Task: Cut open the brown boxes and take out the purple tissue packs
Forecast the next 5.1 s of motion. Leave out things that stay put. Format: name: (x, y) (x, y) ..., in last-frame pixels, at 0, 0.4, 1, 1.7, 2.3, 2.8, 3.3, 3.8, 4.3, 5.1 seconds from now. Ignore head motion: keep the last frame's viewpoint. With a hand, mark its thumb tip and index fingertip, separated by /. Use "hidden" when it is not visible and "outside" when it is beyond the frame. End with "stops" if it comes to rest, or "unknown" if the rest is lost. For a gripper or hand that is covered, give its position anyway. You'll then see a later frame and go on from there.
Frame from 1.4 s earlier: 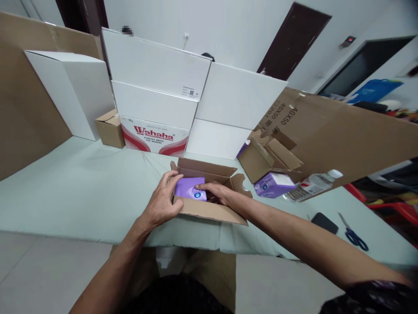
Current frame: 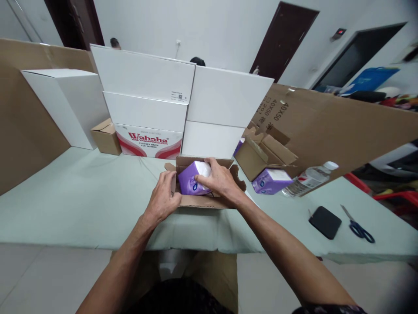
purple tissue pack: (195, 179) (206, 165) (236, 164) (223, 187) (230, 183) (227, 179) (228, 179) (229, 179) (193, 189) (150, 182)
open brown cardboard box: (203, 189) (203, 187) (200, 182) (202, 176) stops
left hand: (175, 192)/(178, 173) (167, 183)/(175, 172) (169, 171)/(176, 168) unknown
right hand: (196, 177)/(204, 161) (219, 159)/(221, 152) (256, 160)/(250, 163) (253, 175)/(230, 174) (241, 200)/(238, 190) (240, 198)/(238, 187) (242, 199)/(240, 187) (242, 200)/(243, 186) (214, 221)/(227, 196) (228, 193)/(226, 190)

